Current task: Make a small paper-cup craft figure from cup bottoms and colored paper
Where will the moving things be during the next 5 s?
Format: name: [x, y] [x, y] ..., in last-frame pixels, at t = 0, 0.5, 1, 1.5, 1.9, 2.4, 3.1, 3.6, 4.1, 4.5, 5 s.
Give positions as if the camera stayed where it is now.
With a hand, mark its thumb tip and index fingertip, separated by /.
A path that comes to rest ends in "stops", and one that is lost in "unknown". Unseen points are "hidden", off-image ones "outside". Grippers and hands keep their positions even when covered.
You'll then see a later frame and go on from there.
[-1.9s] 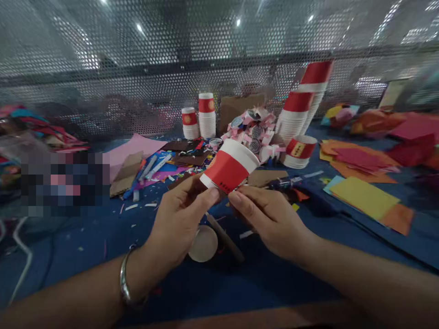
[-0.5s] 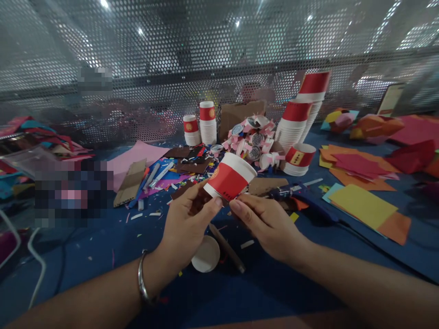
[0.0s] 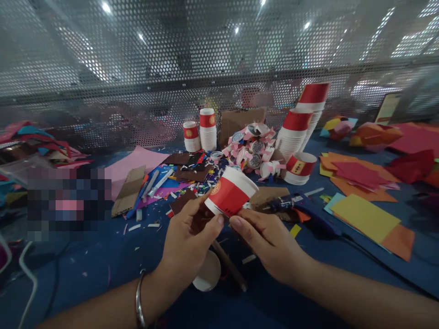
red and white paper cup: [231, 194] [229, 193] [229, 193] [230, 191] [230, 191] [231, 191] [228, 189] [225, 187] [234, 190] stops
left hand: [225, 214]/[220, 195] [223, 210]/[217, 191] [223, 211]/[217, 191] [223, 213]/[215, 186] [219, 206]/[213, 191] [224, 210]/[216, 199] [224, 210]/[213, 198] [221, 207]/[209, 192] [228, 213]/[215, 193] [223, 208]/[217, 199] [221, 209]/[215, 202]
right hand: [231, 218]/[244, 241] [228, 215]/[236, 235] [229, 216]/[234, 236] [231, 218]/[239, 239] [232, 215]/[246, 239] [231, 216]/[243, 238] stops

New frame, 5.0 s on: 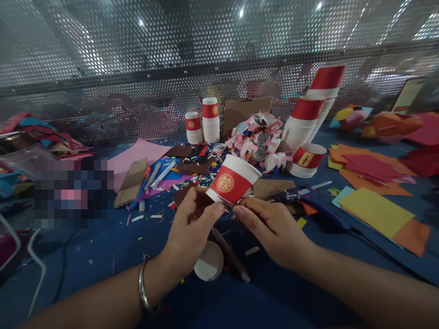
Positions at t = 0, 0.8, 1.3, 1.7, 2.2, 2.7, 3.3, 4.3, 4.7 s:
red and white paper cup: [233, 181] [234, 182] [230, 177] [234, 179] [229, 179] [230, 178] [248, 195] [248, 195] [229, 190]
white paper cup bottom: hidden hidden hidden hidden hidden hidden [221, 206] [216, 211] [216, 220]
small metal thread snips: [230, 207] [232, 209] [233, 205] [234, 207] [233, 205] [235, 205] [239, 198] [246, 187] [257, 181]
left hand: [223, 200]/[217, 193] [231, 205]/[218, 194] [229, 204]/[216, 193] [232, 207]/[219, 193] [233, 208]/[220, 195] [233, 208]/[220, 195] [231, 210]/[220, 202] [229, 209]/[227, 202] [214, 190]/[203, 184]
right hand: [234, 209]/[246, 228] [235, 210]/[244, 227] [237, 208]/[251, 227] [236, 210]/[251, 228] [236, 209]/[252, 227] [237, 208]/[254, 226] [244, 203]/[256, 222] [249, 193]/[262, 208] [257, 189]/[265, 202]

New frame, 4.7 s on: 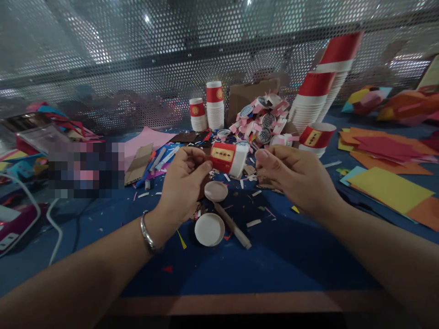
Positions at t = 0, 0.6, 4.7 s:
red and white paper cup: [228, 159] [229, 157] [326, 110]
white paper cup bottom: [216, 191] [216, 191] [224, 183]
small metal thread snips: [257, 150] [270, 146] [364, 93]
left hand: [214, 162]/[203, 157] [215, 164]/[213, 160] [229, 197]/[222, 174]
right hand: [255, 155]/[265, 173] [257, 155]/[262, 164] [339, 109]/[345, 108]

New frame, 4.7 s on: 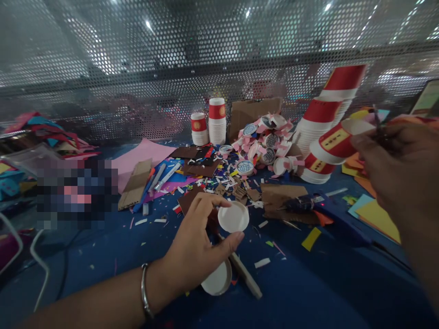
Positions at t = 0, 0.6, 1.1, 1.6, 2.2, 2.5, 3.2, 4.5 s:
red and white paper cup: [339, 142] [335, 149] [326, 155] [337, 153] stops
white paper cup bottom: [233, 217] [233, 215] [228, 207] [232, 206] [251, 212] [255, 212] stops
white paper cup bottom: [217, 277] [217, 277] [217, 277] [217, 277] [217, 277] [219, 274] [222, 241] [225, 216]
small metal thread snips: [379, 130] [365, 138] [350, 148] [261, 197] [271, 196] [276, 199] [276, 201] [274, 198]
left hand: [238, 234]/[231, 207] [238, 230]/[228, 206] [237, 224]/[223, 199] [244, 224]/[225, 193] [241, 222]/[232, 211] [226, 243]/[225, 237] [216, 226]/[213, 230] [225, 211]/[223, 194]
right hand: [352, 142]/[358, 141] [341, 146]/[347, 150] [328, 150]/[329, 155] [250, 205]/[263, 214] [256, 207]/[262, 212] [259, 207]/[268, 215] stops

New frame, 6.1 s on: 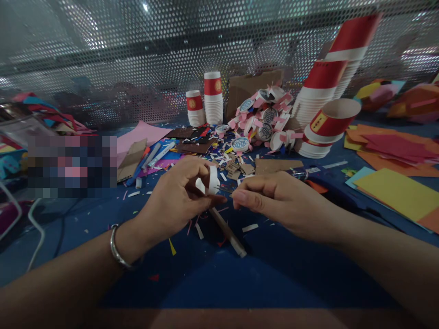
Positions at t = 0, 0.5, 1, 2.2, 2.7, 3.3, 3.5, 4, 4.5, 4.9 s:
white paper cup bottom: [213, 180] [212, 184] [213, 184] [216, 185] [217, 185] [223, 213] [223, 218] [224, 218] [224, 221] [228, 220]
small metal thread snips: [228, 194] [227, 194] [229, 195] [233, 190] [234, 189] [249, 189] [245, 188] [245, 186] [245, 179] [248, 177]
left hand: [224, 198]/[212, 190] [222, 200]/[214, 191] [226, 203]/[215, 192] [215, 200]/[217, 197] [216, 200]/[216, 198] [231, 205]/[228, 211] [234, 211]/[230, 219] [236, 212]/[233, 222] [239, 216]/[231, 225] [239, 212]/[237, 221]
right hand: [230, 192]/[241, 213] [229, 195]/[246, 216] [231, 201]/[253, 217] [235, 194]/[253, 215] [235, 194]/[258, 216] [229, 202]/[242, 205] [230, 205]/[238, 206] [229, 206]/[239, 207] [234, 205]/[241, 205] [238, 197]/[245, 203]

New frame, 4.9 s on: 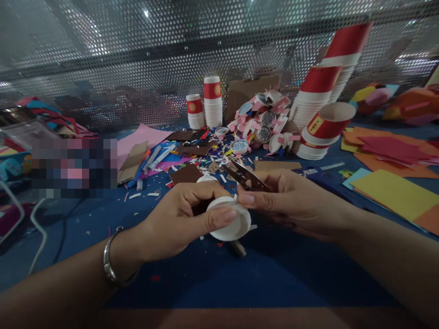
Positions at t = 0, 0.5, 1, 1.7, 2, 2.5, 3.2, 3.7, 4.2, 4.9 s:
white paper cup bottom: [228, 219] [217, 192] [222, 200] [223, 204] [222, 204] [223, 205] [217, 194] [228, 205] [224, 200] [214, 182]
small metal thread snips: [247, 178] [238, 177] [238, 186] [238, 192] [237, 191] [238, 190] [237, 178] [247, 183] [240, 173] [234, 185]
left hand: [239, 212]/[237, 220] [226, 189]/[225, 196] [230, 196]/[232, 201] [231, 202]/[230, 210] [231, 202]/[229, 210] [232, 201]/[227, 211] [231, 197]/[212, 190] [225, 189]/[223, 199] [227, 220]/[224, 185] [219, 202]/[225, 168]
right hand: [238, 197]/[244, 203] [241, 180]/[257, 201] [237, 194]/[248, 203] [239, 202]/[252, 211] [239, 202]/[255, 213] [240, 196]/[257, 212] [235, 188]/[251, 201] [233, 199]/[244, 201] [236, 189]/[243, 195] [236, 187]/[242, 208]

